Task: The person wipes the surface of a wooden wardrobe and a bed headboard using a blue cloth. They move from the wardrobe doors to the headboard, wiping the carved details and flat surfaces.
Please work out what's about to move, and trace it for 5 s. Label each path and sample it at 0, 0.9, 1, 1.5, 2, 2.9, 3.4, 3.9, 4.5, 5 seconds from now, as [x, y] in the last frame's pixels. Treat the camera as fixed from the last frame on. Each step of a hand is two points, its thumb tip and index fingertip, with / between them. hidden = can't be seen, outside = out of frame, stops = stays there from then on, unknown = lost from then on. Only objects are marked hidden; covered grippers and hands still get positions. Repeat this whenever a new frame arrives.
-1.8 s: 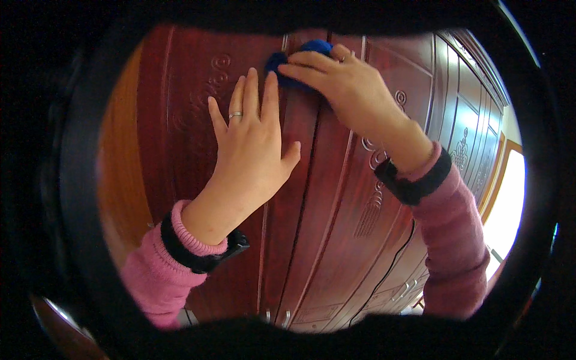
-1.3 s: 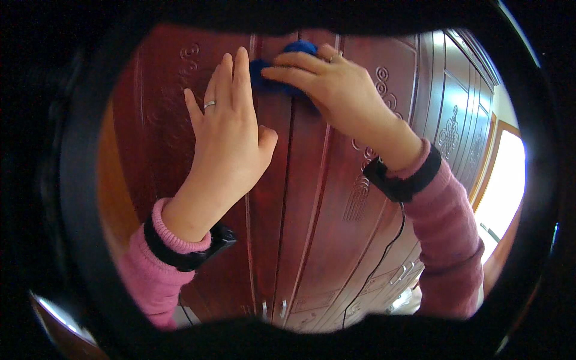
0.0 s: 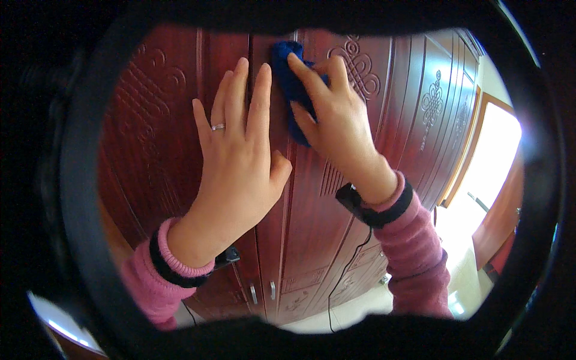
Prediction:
blue cloth: [294, 90] [293, 154] [294, 148] [339, 105] [371, 125] [358, 196] [340, 192] [306, 155] [226, 181] [176, 161]
left hand: [271, 148]/[264, 67] [273, 194]/[271, 122] [275, 193]/[273, 121] [279, 190]/[281, 118] [292, 199]/[296, 134] [302, 233]/[304, 178] unknown
right hand: [301, 103]/[293, 58] [290, 169]/[298, 129] [292, 162]/[301, 121] [341, 112]/[353, 77] [371, 128]/[386, 102] [355, 203]/[374, 177] [338, 200]/[359, 172] [309, 165]/[322, 128] [233, 196]/[225, 159] [192, 171]/[168, 132]

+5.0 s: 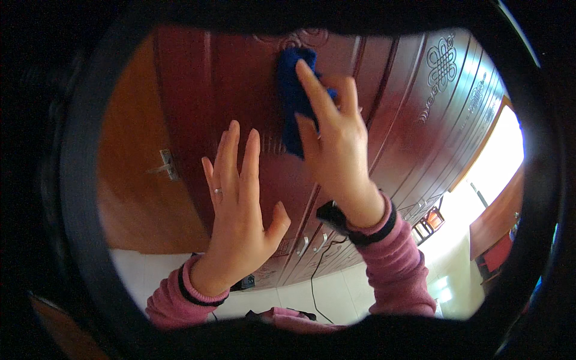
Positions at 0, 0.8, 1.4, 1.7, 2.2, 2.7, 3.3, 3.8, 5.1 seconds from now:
blue cloth: [296, 99] [241, 111] [222, 181] [232, 173] [300, 169] [314, 182] [289, 157] [304, 194] [367, 184]
left hand: [271, 204]/[252, 132] [221, 224]/[214, 168] [221, 224]/[212, 179] [227, 214]/[227, 169] [282, 195]/[301, 168] [293, 201]/[319, 185] [273, 164]/[308, 140] [280, 212]/[310, 198] [341, 204]/[362, 182]
right hand: [307, 114]/[299, 65] [253, 120]/[224, 76] [227, 205]/[220, 164] [233, 198]/[232, 157] [291, 193]/[312, 156] [304, 208]/[328, 178] [315, 228]/[328, 205] [304, 238]/[315, 219] [350, 194]/[374, 182]

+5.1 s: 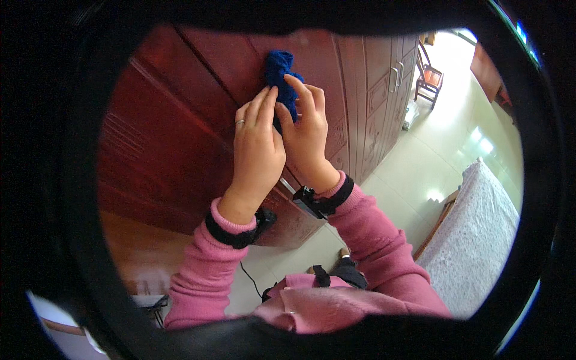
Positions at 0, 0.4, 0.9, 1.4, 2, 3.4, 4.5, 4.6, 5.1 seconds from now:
blue cloth: [283, 85] [269, 87] [301, 99] [331, 113] [318, 64] [340, 146] [310, 159] [313, 155] [334, 146]
left hand: [271, 124]/[272, 88] [257, 131]/[254, 89] [261, 136]/[261, 97] [277, 141]/[282, 106] [283, 137]/[288, 102] [318, 171]/[328, 149] [297, 215]/[307, 197] [300, 214]/[310, 197] [315, 209]/[326, 194]
right hand: [277, 107]/[289, 78] [260, 104]/[263, 73] [296, 105]/[305, 82] [327, 114]/[344, 95] [313, 73]/[327, 44] [338, 151]/[349, 137] [305, 170]/[311, 150] [308, 167]/[315, 148] [328, 156]/[338, 139]

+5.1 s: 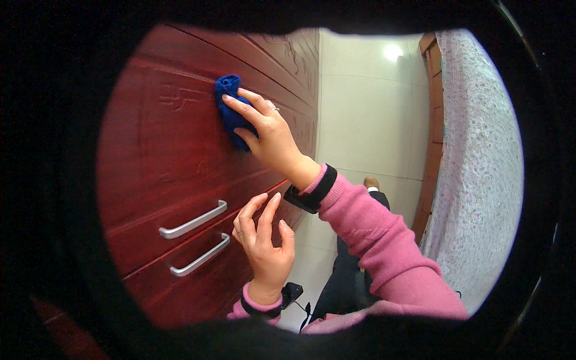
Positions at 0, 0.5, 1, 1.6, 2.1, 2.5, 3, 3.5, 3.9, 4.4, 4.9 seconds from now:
blue cloth: [233, 112] [275, 115] [266, 138] [266, 163] [291, 141] [293, 142] [299, 140] [304, 150] [310, 175] [311, 175] [301, 166]
left hand: [283, 224]/[278, 197] [300, 206]/[298, 184] [287, 217]/[282, 198] [295, 222]/[288, 206] [307, 207]/[304, 190] [308, 205]/[304, 191] [308, 203]/[306, 190] [307, 203]/[304, 191] [308, 210]/[306, 198] [306, 207]/[304, 193] [306, 201]/[304, 184]
right hand: [240, 131]/[226, 100] [274, 129]/[271, 101] [268, 156]/[262, 126] [273, 182]/[264, 161] [292, 154]/[290, 133] [293, 154]/[291, 132] [298, 150]/[299, 130] [305, 160]/[304, 141] [311, 184]/[310, 167] [310, 183]/[311, 165] [299, 174]/[302, 155]

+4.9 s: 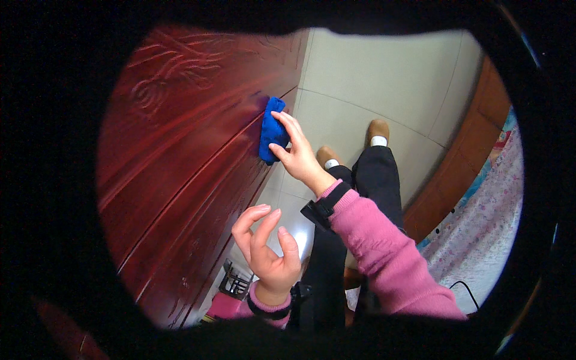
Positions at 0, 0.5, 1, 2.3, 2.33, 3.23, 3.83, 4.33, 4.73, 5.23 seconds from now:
blue cloth: [273, 131] [246, 165] [205, 214] outside outside outside outside [200, 339] [175, 345] [221, 248]
left hand: [282, 231]/[275, 211] [274, 292]/[259, 283] [231, 335]/[209, 337] outside outside outside outside outside outside [255, 318]/[251, 322]
right hand: [271, 146]/[273, 113] [247, 196]/[247, 140] [219, 235]/[199, 180] outside outside outside outside [209, 332]/[189, 348] [197, 336]/[174, 355] [235, 249]/[218, 246]

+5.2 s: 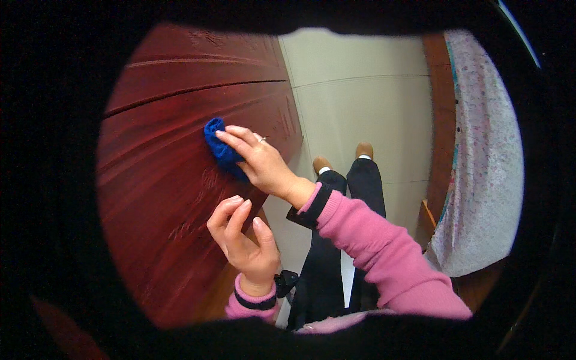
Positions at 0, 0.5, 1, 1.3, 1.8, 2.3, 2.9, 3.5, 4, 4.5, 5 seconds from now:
blue cloth: [224, 148] [265, 123] [264, 122] [273, 129] [275, 139] [275, 139] [273, 137] [257, 118] [400, 37] [511, 208] [481, 324]
left hand: [258, 218]/[246, 202] [291, 187]/[289, 166] [281, 187]/[279, 168] [277, 187]/[274, 170] [282, 184]/[281, 165] [292, 182]/[295, 163] [293, 173]/[297, 152] [280, 169]/[286, 142] [392, 59]/outside [513, 194]/[523, 130] [485, 319]/[506, 302]
right hand: [241, 161]/[219, 132] [274, 135]/[264, 112] [272, 131]/[265, 113] [279, 139]/[273, 121] [281, 148]/[274, 127] [282, 152]/[274, 126] [280, 154]/[270, 122] [277, 148]/[255, 102] [411, 58]/outside [524, 212]/[544, 213] [475, 333]/[495, 333]

